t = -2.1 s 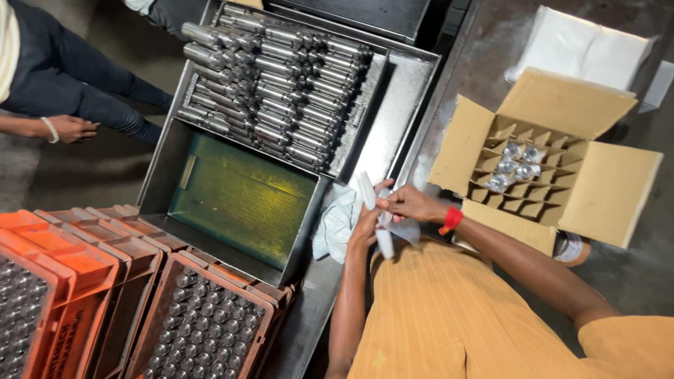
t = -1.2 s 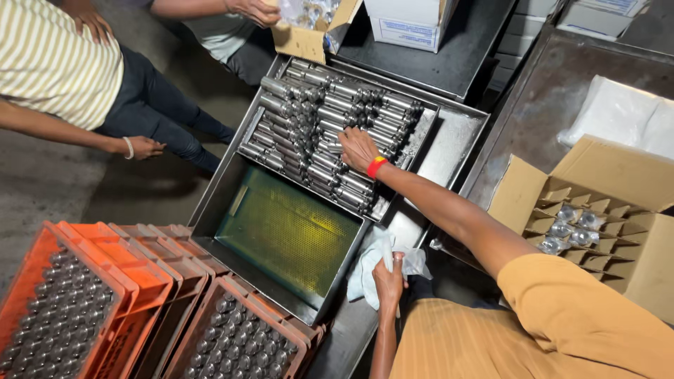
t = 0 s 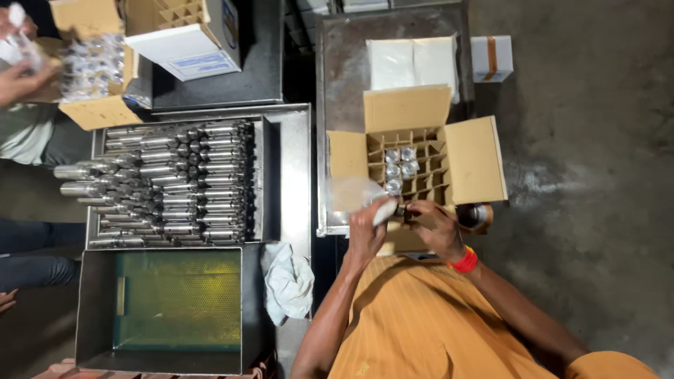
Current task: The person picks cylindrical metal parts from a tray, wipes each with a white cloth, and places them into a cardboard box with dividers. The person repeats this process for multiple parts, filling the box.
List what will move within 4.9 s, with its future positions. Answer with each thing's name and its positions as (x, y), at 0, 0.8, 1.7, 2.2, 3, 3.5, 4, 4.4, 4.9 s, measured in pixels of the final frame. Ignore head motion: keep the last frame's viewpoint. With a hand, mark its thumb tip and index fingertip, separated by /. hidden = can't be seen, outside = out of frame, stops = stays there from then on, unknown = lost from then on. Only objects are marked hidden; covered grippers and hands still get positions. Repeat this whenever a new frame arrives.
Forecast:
bundle of clear plastic bags: (383, 213) (367, 220) (356, 235) (323, 228) (303, 256) (310, 259) (300, 237) (358, 224) (356, 220)
steel cylindrical pin: (403, 212) (415, 217) (408, 187) stops
steel cylindrical pin: hidden hidden hidden hidden hidden (163, 180) (241, 200) (376, 209) (418, 154)
small clear plastic bag: (358, 196) (411, 216) (408, 187) stops
small clear plastic bag: hidden hidden hidden (342, 240) (310, 256) (312, 261) (307, 236) (353, 210) (406, 155)
left hand: (380, 215)/(392, 198) (379, 199)/(379, 193) (358, 216)/(356, 212) (333, 224)/(332, 223) (309, 246)/(312, 247) (317, 250)/(323, 255) (308, 229)/(315, 232) (357, 216)/(361, 210) (364, 199)/(366, 199)
right hand: (406, 220)/(410, 203) (405, 221)/(408, 199) (375, 232)/(377, 227) (356, 231)/(366, 229) (189, 182)/(189, 169) (179, 169)/(173, 163) (273, 204)/(270, 184) (383, 209)/(382, 197) (411, 163)/(408, 144)

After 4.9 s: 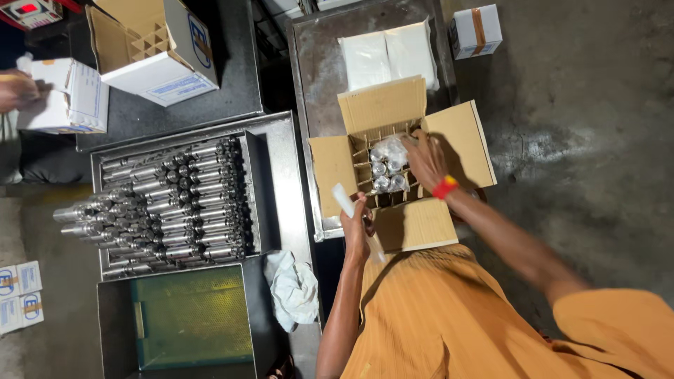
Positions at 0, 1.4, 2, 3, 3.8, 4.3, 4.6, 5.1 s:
bundle of clear plastic bags: (356, 218) (349, 217) (325, 219) (306, 253) (306, 254) (301, 219) (365, 212) (371, 215)
steel cylindrical pin: hidden hidden hidden hidden (165, 193) (294, 208) (382, 209) (415, 158)
small clear plastic bag: (394, 148) (409, 142) stops
small clear plastic bag: hidden hidden (334, 228) (311, 255) (312, 258) (315, 223) (376, 213) (409, 158)
left hand: (361, 197)/(364, 195) (357, 216)/(340, 207) (329, 226)/(328, 222) (309, 243)/(312, 243) (312, 248)/(317, 249) (313, 211)/(320, 213) (366, 203)/(370, 196) (374, 191)/(376, 192)
right hand: (406, 152)/(399, 134) (366, 214)/(368, 218) (346, 222)/(354, 218) (175, 175)/(177, 169) (180, 196)/(183, 180) (317, 208)/(313, 187) (397, 185)/(400, 176) (425, 160)/(414, 144)

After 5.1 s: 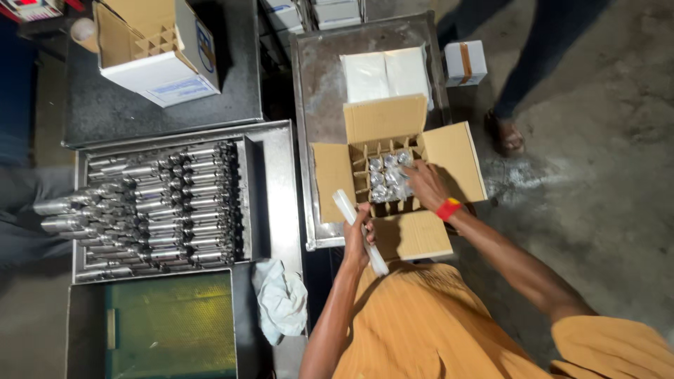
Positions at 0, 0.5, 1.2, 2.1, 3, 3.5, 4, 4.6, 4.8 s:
bundle of clear plastic bags: (359, 232) (354, 239) (355, 223) (300, 233) (297, 261) (302, 281) (289, 253) (358, 193) (366, 222)
steel cylindrical pin: hidden hidden hidden hidden hidden (207, 258) (261, 224) (403, 208) (407, 210)
small clear plastic bag: hidden hidden hidden (335, 234) (313, 259) (311, 283) (306, 252) (399, 210) (401, 209)
left hand: (364, 208)/(366, 209) (360, 216)/(361, 217) (350, 212)/(352, 204) (319, 226)/(315, 224) (308, 257)/(311, 256) (309, 272)/(313, 275) (300, 248)/(309, 252) (378, 198)/(379, 195) (374, 202)/(376, 207)
right hand: (414, 181)/(404, 164) (413, 193)/(401, 176) (404, 154)/(400, 153) (343, 225)/(368, 229) (216, 247)/(209, 237) (208, 259)/(210, 255) (276, 227)/(279, 209) (403, 214)/(402, 200) (406, 220)/(408, 202)

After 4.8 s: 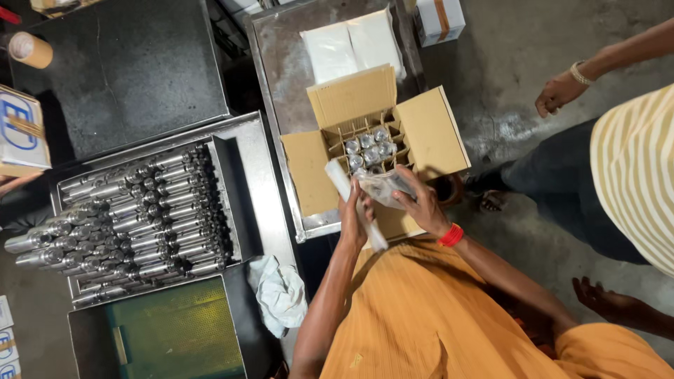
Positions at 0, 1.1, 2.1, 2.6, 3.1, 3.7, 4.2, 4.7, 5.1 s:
bundle of clear plastic bags: (354, 202) (358, 217) (302, 230) (303, 265) (301, 269) (298, 236) (332, 213) (349, 207) (316, 234)
steel cylindrical pin: (390, 187) (391, 168) stops
steel cylindrical pin: hidden hidden hidden hidden (201, 242) (290, 221) (371, 195) (377, 205) (349, 215)
small clear plastic bag: (383, 187) (391, 168) stops
small clear plastic bag: hidden hidden (319, 236) (317, 269) (313, 272) (305, 236) (341, 204) (366, 207) (355, 211)
left hand: (359, 181)/(363, 185) (363, 203)/(358, 198) (318, 234)/(304, 223) (313, 258)/(316, 262) (309, 263)/(311, 265) (299, 231)/(298, 227) (336, 210)/(333, 199) (355, 201)/(360, 194) (325, 218)/(325, 212)
right hand: (394, 194)/(394, 175) (380, 212)/(380, 208) (332, 217)/(343, 213) (206, 252)/(207, 243) (208, 249)/(206, 244) (312, 224)/(310, 202) (378, 204)/(390, 183) (385, 196)/(389, 180) (368, 214)/(368, 193)

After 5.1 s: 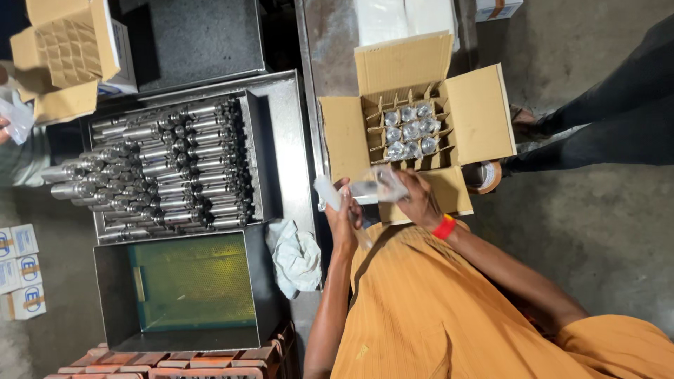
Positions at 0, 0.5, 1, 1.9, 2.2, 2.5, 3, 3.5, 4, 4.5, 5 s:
bundle of clear plastic bags: (337, 204) (351, 203) (356, 207) (313, 218) (314, 231) (317, 239) (308, 222) (377, 189) (365, 182) (344, 191) (365, 199)
steel cylindrical pin: (374, 189) (381, 172) stops
steel cylindrical pin: hidden hidden hidden hidden hidden (222, 194) (260, 187) (395, 193) (400, 185) (398, 169) (396, 171)
small clear plastic bag: (381, 186) (381, 172) stops
small clear plastic bag: hidden hidden hidden (317, 222) (320, 233) (324, 244) (318, 224) (347, 178) (396, 181) (398, 169) (396, 171)
left hand: (348, 190)/(348, 184) (340, 193)/(344, 185) (353, 196)/(349, 190) (325, 218)/(311, 209) (323, 226)/(327, 229) (326, 235)/(331, 236) (314, 214)/(323, 223) (368, 189)/(375, 172) (381, 169)/(385, 172) (366, 190)/(365, 190) (367, 189)/(365, 181)
right hand: (390, 193)/(393, 171) (379, 187)/(380, 161) (376, 198)/(376, 206) (333, 206)/(343, 199) (229, 200)/(224, 182) (227, 195)/(220, 190) (275, 190)/(277, 171) (395, 200)/(395, 182) (402, 205)/(397, 187) (406, 168)/(400, 155) (415, 169)/(411, 165)

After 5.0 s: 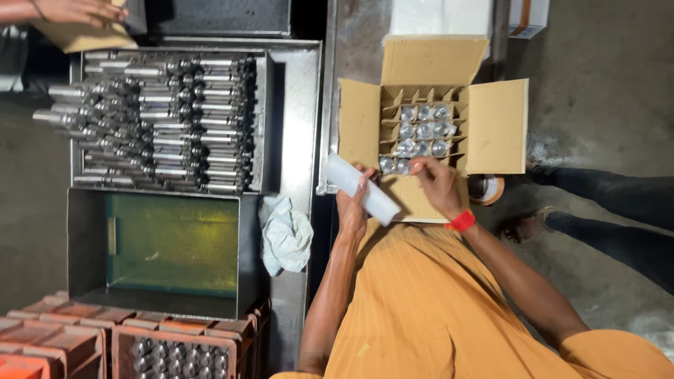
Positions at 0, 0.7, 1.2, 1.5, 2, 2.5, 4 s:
bundle of clear plastic bags: (361, 189) (347, 189) (325, 193) (292, 213) (304, 221) (323, 180) (364, 189)
steel cylindrical pin: hidden hidden hidden hidden (236, 140) (357, 173) (418, 167)
small clear plastic bag: hidden hidden (348, 196) (320, 210) (331, 220) (346, 185) (418, 167)
left hand: (365, 180)/(364, 172) (338, 177)/(338, 174) (339, 198)/(329, 178) (302, 207)/(307, 209) (313, 219)/(318, 222) (333, 173)/(338, 175) (370, 176)/(370, 169)
right hand: (415, 168)/(412, 164) (364, 194)/(377, 193) (353, 190)/(362, 186) (238, 144)/(242, 132) (225, 151)/(223, 135) (364, 187)/(368, 167) (400, 186)/(399, 173)

